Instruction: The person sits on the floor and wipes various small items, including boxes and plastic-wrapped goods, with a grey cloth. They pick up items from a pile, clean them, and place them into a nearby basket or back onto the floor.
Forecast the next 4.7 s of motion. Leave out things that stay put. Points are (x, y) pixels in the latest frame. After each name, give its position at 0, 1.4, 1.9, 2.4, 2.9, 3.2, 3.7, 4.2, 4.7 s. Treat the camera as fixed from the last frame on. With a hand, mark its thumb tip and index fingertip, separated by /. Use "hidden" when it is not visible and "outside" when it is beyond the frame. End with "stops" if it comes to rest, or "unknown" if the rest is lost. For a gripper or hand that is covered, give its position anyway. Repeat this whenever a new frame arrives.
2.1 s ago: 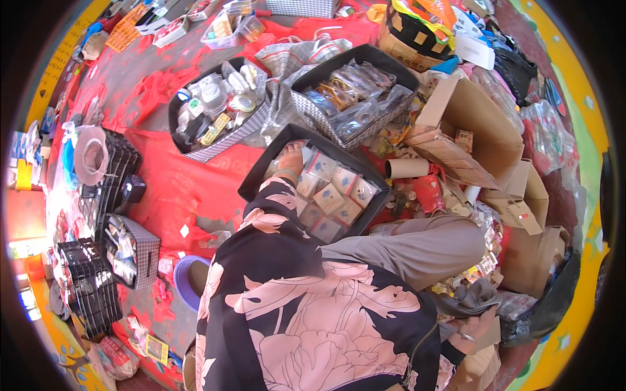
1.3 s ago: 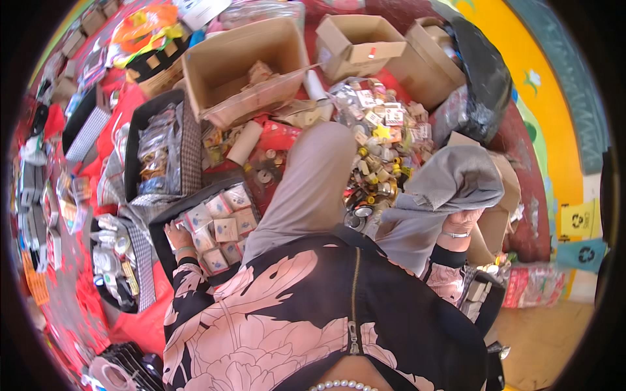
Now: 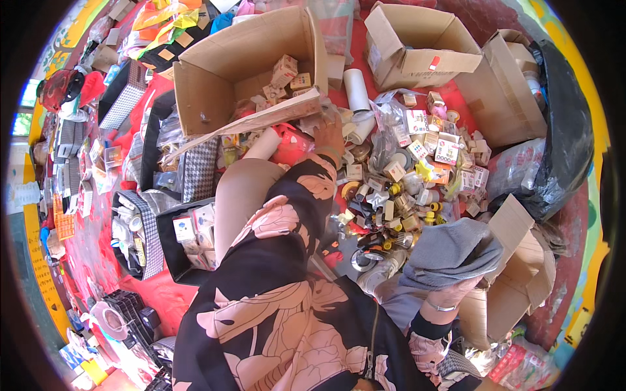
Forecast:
grey cloth: (452, 252) (467, 268) (466, 268) (465, 271) (465, 274) (452, 269) (480, 305) (462, 310) (455, 303)
white and grey desk phone with display: (311, 122) (400, 173) (385, 178) (384, 182) (393, 182) (425, 164) (464, 259) (479, 273) (471, 261)
left hand: (338, 132)/(334, 118) (392, 170)/(395, 163) (373, 174)/(366, 164) (371, 177)/(369, 173) (385, 178)/(380, 171) (413, 185)/(411, 163) (410, 293)/(420, 310) (424, 250)/(446, 241) (450, 255)/(458, 241)
right hand: (490, 259)/(480, 235) (504, 270)/(498, 248) (507, 269)/(498, 245) (506, 269)/(497, 247) (501, 274)/(494, 253) (490, 263)/(480, 244) (493, 301)/(493, 275) (474, 320)/(480, 298) (471, 305)/(480, 292)

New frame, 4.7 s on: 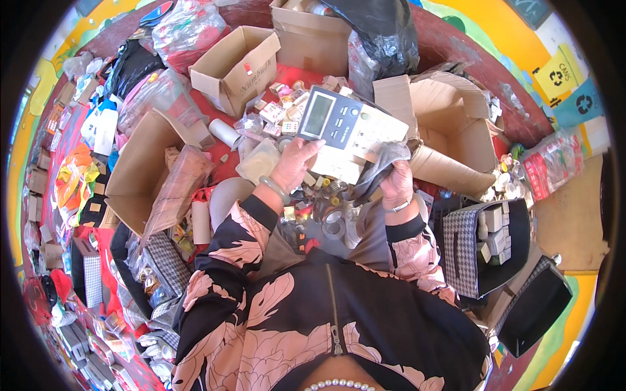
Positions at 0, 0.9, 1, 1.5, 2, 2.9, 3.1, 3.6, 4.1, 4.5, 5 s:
grey cloth: (383, 166) (367, 171) (374, 171) (457, 259) outside outside outside (503, 366) (475, 257) (401, 174) (345, 146)
white and grey desk phone with display: (350, 132) (321, 135) (321, 133) (485, 216) outside hidden hidden outside hidden hidden hidden
left hand: (320, 142)/(325, 133) (287, 140)/(291, 131) (285, 134)/(296, 126) (291, 117)/(308, 116) (313, 120)/(311, 124) (309, 125)/(305, 124) (312, 122)/(307, 123) (307, 131)/(303, 132) (283, 173)/(277, 169) (274, 155)/(271, 153) (254, 180)/(248, 187)
right hand: (393, 154)/(392, 142) (372, 161)/(366, 145) (381, 156)/(372, 143) (492, 258)/(482, 232) outside outside outside (502, 368)/(507, 364) (497, 252)/(497, 239) (437, 149)/(417, 142) (370, 123)/(353, 117)

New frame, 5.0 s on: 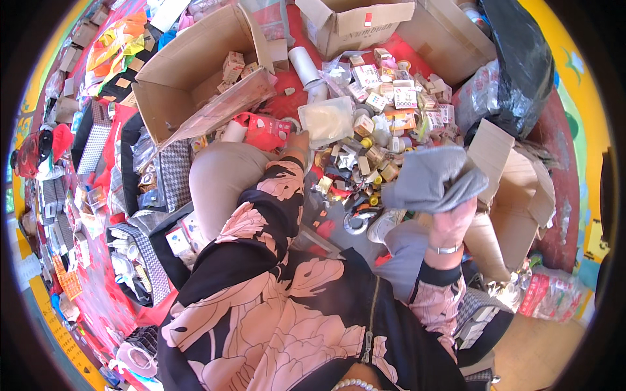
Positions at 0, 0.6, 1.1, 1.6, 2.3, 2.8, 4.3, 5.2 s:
grey cloth: (433, 180) (428, 182) (420, 186) (429, 200) (461, 269) (524, 329) (426, 186) (469, 191)
flat white panel in plastic wrap: (326, 120) (349, 92) (423, 124) (411, 152) (497, 244) (529, 365) hidden hidden
silver spotlight with round base: hidden hidden hidden hidden hidden hidden (315, 141) (406, 98)
left hand: (307, 131)/(296, 134) (337, 103)/(335, 95) (373, 127)/(380, 103) (361, 125)/(369, 120) (351, 119)/(360, 122) (353, 128)/(356, 130) (316, 137)/(315, 136) (399, 151)/(415, 109)
right hand: (472, 178)/(461, 159) (463, 173)/(450, 161) (447, 176)/(445, 158) (450, 174)/(449, 164) (496, 255)/(491, 249) (533, 340)/(534, 335) (452, 172)/(441, 162) (506, 202)/(496, 169)

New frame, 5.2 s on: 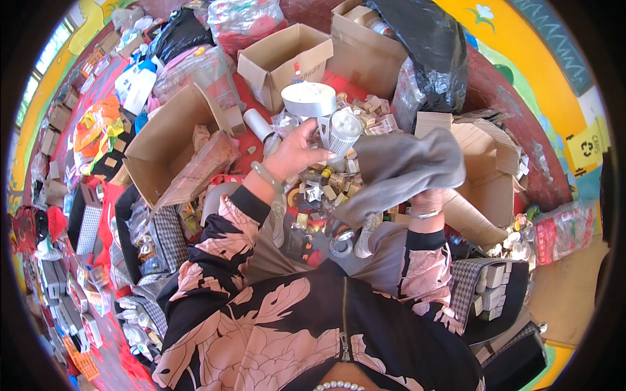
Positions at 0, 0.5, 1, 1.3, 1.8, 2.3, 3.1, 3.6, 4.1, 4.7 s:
grey cloth: (406, 168) (373, 148) (384, 157) (361, 165) (378, 140) (359, 148) (364, 158) (351, 158) (392, 184) (402, 181)
silver spotlight with round base: (326, 117) (345, 126) (355, 144) (342, 127) (366, 127) (351, 101) (342, 113) (333, 153) (395, 150) (378, 152)
left hand: (333, 157)/(337, 123) (361, 169)/(364, 137) (356, 183)/(361, 156) (356, 165)/(357, 137) (352, 141)/(354, 134) (331, 125)/(339, 115) (314, 121)/(335, 107) (323, 141)/(325, 137) (329, 139)/(337, 144) (340, 142)/(347, 148)
right hand: (440, 160)/(423, 141) (365, 150)/(375, 126) (396, 149)/(375, 138) (379, 147)/(358, 143) (369, 139)/(369, 134) (361, 156)/(359, 144) (382, 148)/(372, 135) (340, 173)/(361, 146) (409, 155)/(396, 154) (418, 171)/(396, 162)

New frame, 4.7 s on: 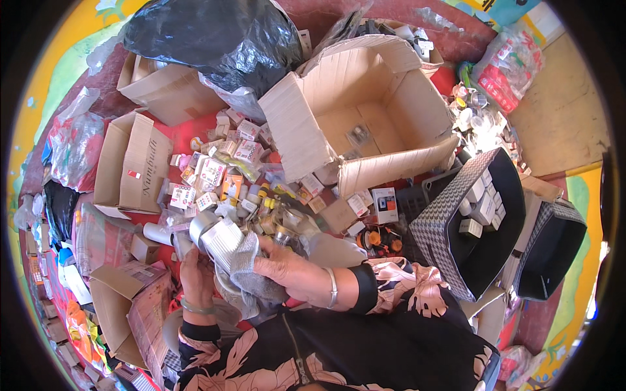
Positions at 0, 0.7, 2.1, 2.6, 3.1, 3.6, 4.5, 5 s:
grey cloth: (249, 276) (248, 262) (383, 279) (423, 234) (258, 331) (311, 256) (280, 207) (284, 178)
silver spotlight with round base: (220, 238) (227, 250) (368, 251) hidden hidden hidden hidden hidden
left hand: (194, 245)/(203, 244) (205, 258)/(214, 249) (199, 262)/(206, 266) (167, 261)/(167, 256) (154, 269)/(158, 263) (158, 266)/(162, 259) (208, 232)/(209, 230) (187, 222)/(184, 223)
right hand: (251, 259)/(235, 245) (248, 267)/(253, 243) (386, 260)/(383, 262) (497, 277)/(477, 227) (294, 343)/(224, 310) (304, 266)/(303, 239) (276, 205)/(274, 181) (297, 163)/(291, 142)

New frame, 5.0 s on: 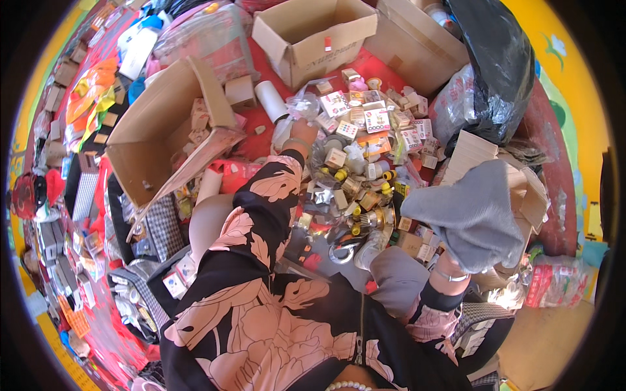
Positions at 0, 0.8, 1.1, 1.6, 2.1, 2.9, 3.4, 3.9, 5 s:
grey cloth: (469, 215) (445, 222) (463, 208) (446, 204) (449, 218) (410, 203) (432, 209) (424, 196) (440, 192)
small white printed box: (335, 104) (362, 100) (426, 130) (440, 179) (433, 194) (423, 195) (417, 196) (408, 221) (411, 185)
left hand: (317, 126)/(310, 122) (350, 119)/(354, 109) (395, 113)/(427, 124) (418, 185)/(432, 187) (433, 241)/(419, 155) (406, 232)/(423, 202) (415, 225)/(421, 159) (400, 240)/(425, 195) (410, 188)/(417, 193)
right hand: (493, 223)/(494, 205) (475, 242)/(477, 225) (480, 209)/(481, 187) (429, 186)/(442, 164) (460, 194)/(439, 162) (418, 203)/(418, 180) (439, 183)/(427, 156) (427, 190)/(414, 175) (443, 186)/(436, 170)

